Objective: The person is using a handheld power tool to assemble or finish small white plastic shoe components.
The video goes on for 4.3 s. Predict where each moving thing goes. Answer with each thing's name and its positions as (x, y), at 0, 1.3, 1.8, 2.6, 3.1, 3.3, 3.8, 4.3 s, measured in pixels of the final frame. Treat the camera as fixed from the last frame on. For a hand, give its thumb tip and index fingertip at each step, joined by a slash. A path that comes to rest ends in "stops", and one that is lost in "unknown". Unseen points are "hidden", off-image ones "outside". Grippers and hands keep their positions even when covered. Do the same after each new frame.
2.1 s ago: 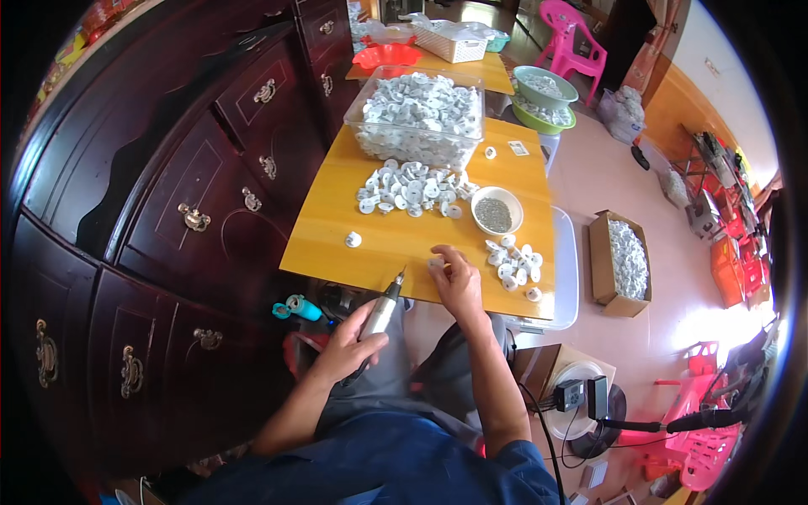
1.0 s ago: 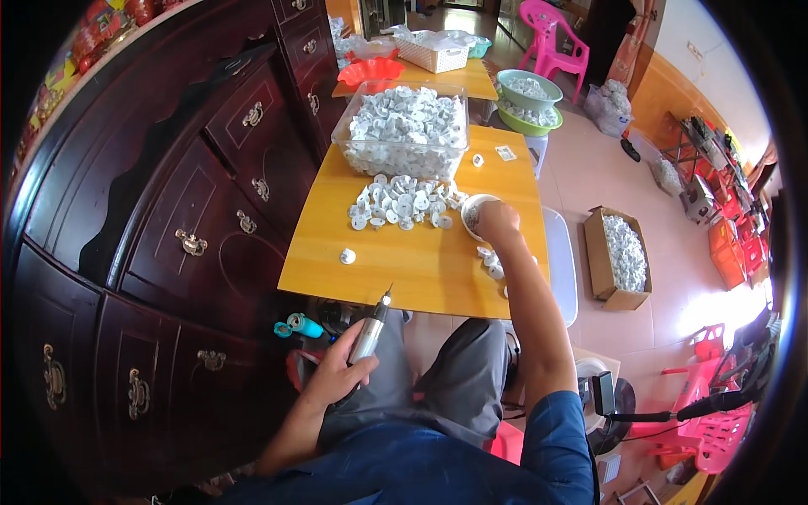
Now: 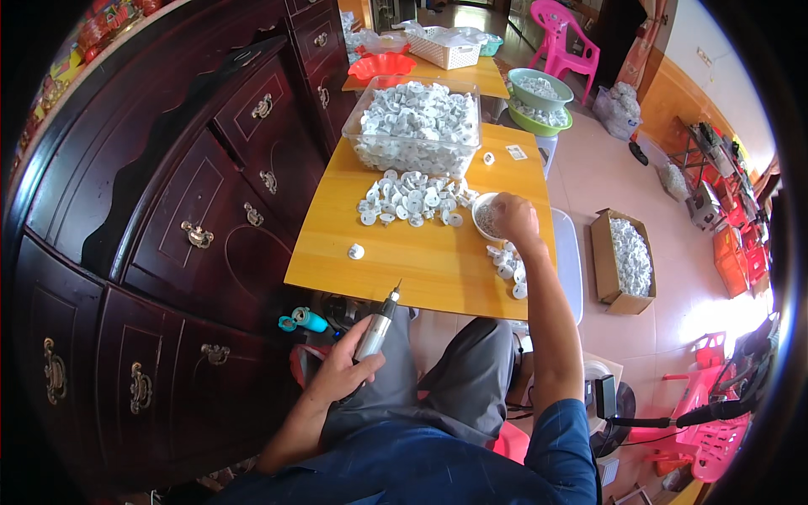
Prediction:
silver and black electric screwdriver: (374, 335) (386, 341) (352, 323) (343, 321) (387, 327) (391, 326) stops
round white plastic component: (356, 251) (356, 251) (356, 251) (386, 250) (428, 265) (427, 269) stops
left hand: (384, 360)/(380, 319) (392, 368)/(392, 326) (365, 350)/(352, 308) (355, 346)/(342, 305) (396, 351)/(388, 309) (400, 350)/(392, 311) stops
right hand: (499, 208)/(495, 208) (423, 281)/(423, 279) (395, 260)/(402, 240) (387, 258)/(385, 245) (424, 268)/(421, 256) (423, 268)/(421, 262) (421, 273)/(421, 266) (421, 274)/(421, 267)

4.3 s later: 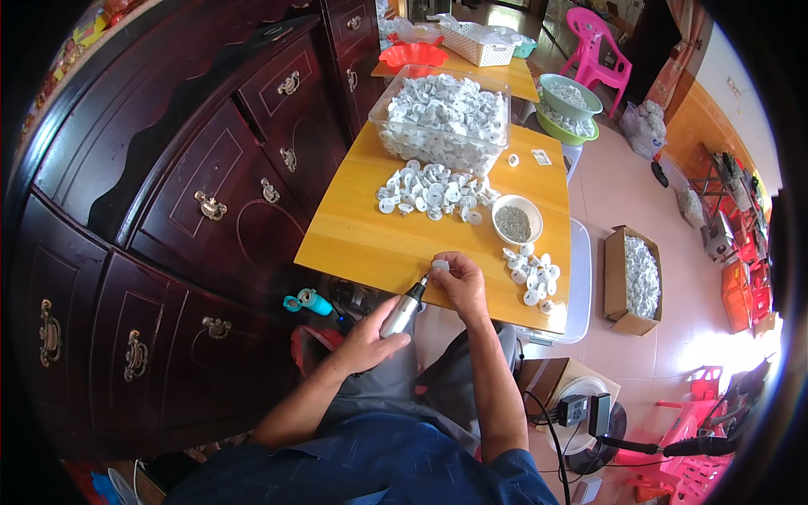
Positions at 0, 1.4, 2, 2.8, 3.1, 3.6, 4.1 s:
silver and black electric screwdriver: (401, 316) (404, 315) (402, 318) (405, 314) (404, 313) (401, 314) (384, 313)
round white plastic component: (439, 266) (445, 266) (446, 265) (447, 263) (445, 263) (447, 262) (464, 254)
left hand: (408, 338)/(404, 300) (407, 327)/(414, 301) (404, 316)/(417, 310) (403, 308)/(419, 301) (397, 303)/(417, 301) (402, 309)/(415, 302) (384, 310)/(398, 300)

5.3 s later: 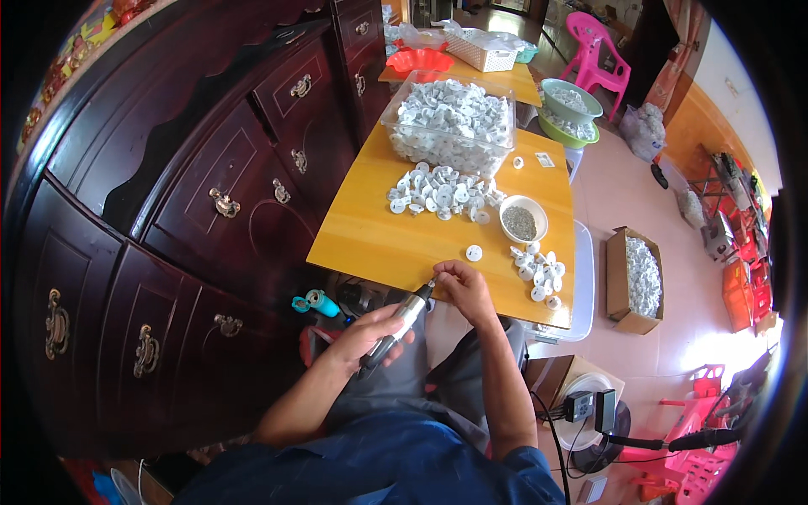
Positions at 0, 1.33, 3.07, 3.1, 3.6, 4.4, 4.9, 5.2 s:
silver and black electric screwdriver: (401, 321) (407, 337) (435, 307) (435, 307) (436, 306) (432, 299) (446, 270) (444, 269)
left hand: (400, 318)/(415, 309) (406, 365)/(416, 325) (438, 329)/(434, 285) (438, 329)/(434, 285) (438, 327)/(436, 293) (437, 319)/(441, 286) (448, 292)/(456, 262) (447, 290)/(453, 258)
right hand: (440, 276)/(437, 271) (455, 306)/(448, 293) (466, 269)/(470, 258) (466, 268)/(470, 258) (465, 271)/(469, 260) (486, 275)/(487, 267) (534, 230)/(531, 223) (520, 222)/(519, 221)

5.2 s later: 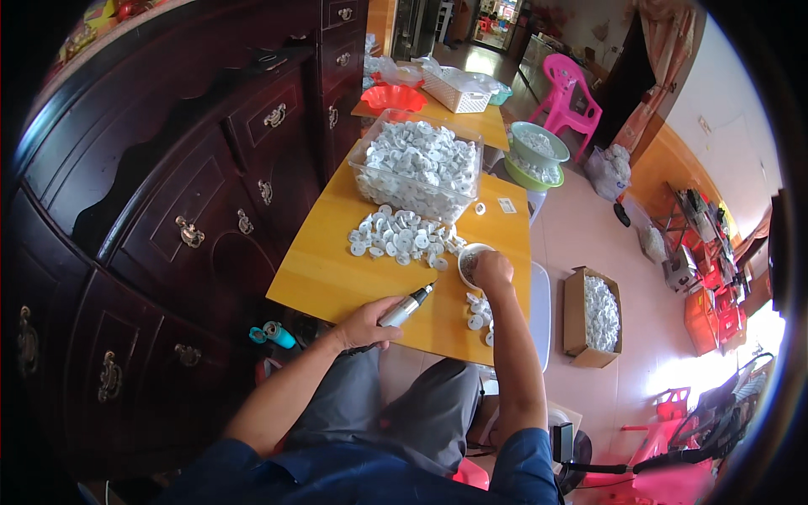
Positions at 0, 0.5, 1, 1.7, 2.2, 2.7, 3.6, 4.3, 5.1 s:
right hand: (478, 265)/(477, 264) (478, 265)/(485, 261) (457, 263)/(455, 261) (441, 268)/(443, 264) (441, 269)/(443, 266) (438, 265)/(438, 259) (438, 263)/(448, 252) (432, 269)/(436, 263) (432, 272)/(433, 260)

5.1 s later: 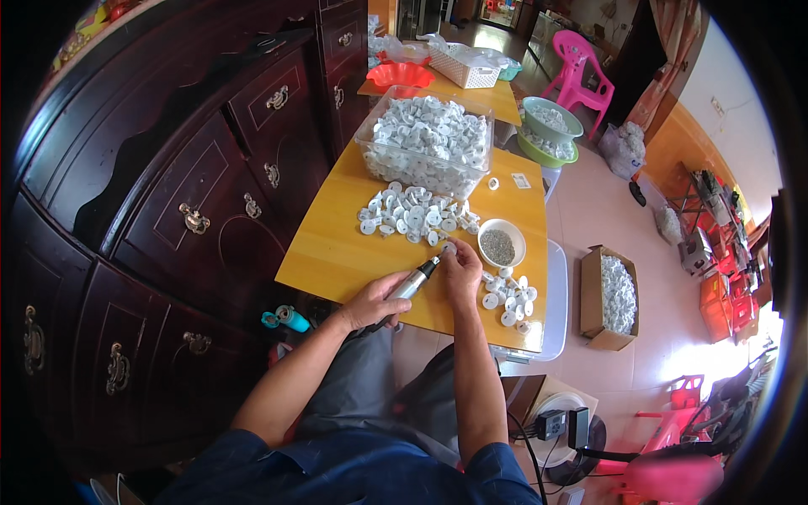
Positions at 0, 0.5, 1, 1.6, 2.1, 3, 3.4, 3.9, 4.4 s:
small white bowl of screws: (501, 244) (501, 244) (501, 244) (501, 244) (501, 244) (502, 221) stops
small pile of white plastic components: (510, 297) (510, 297) (510, 297) (510, 297) (510, 297) (510, 297) (529, 295) hidden hidden
right hand: (446, 251)/(447, 238) (444, 251)/(446, 240) (442, 253)/(445, 240) (447, 259)/(449, 247) (479, 298)/(479, 291) (503, 251)/(509, 243) (475, 294)/(481, 272) (536, 256)/(541, 246) (490, 226)/(489, 224)

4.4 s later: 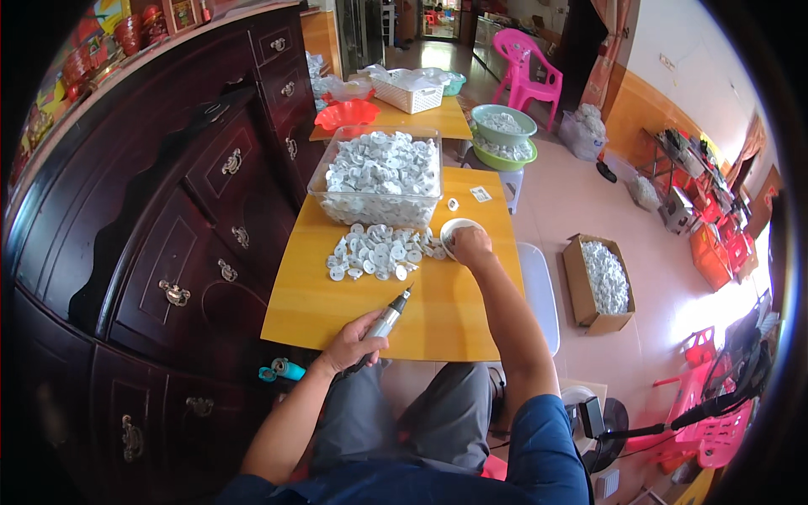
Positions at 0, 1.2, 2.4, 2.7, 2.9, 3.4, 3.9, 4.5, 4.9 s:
right hand: (456, 245)/(456, 242) (459, 244)/(457, 242) (431, 275)/(429, 275) (426, 276)/(426, 273) (424, 278)/(423, 274) (424, 275)/(421, 269) (451, 257)/(453, 243) (421, 237)/(430, 222) (410, 264)/(412, 251)

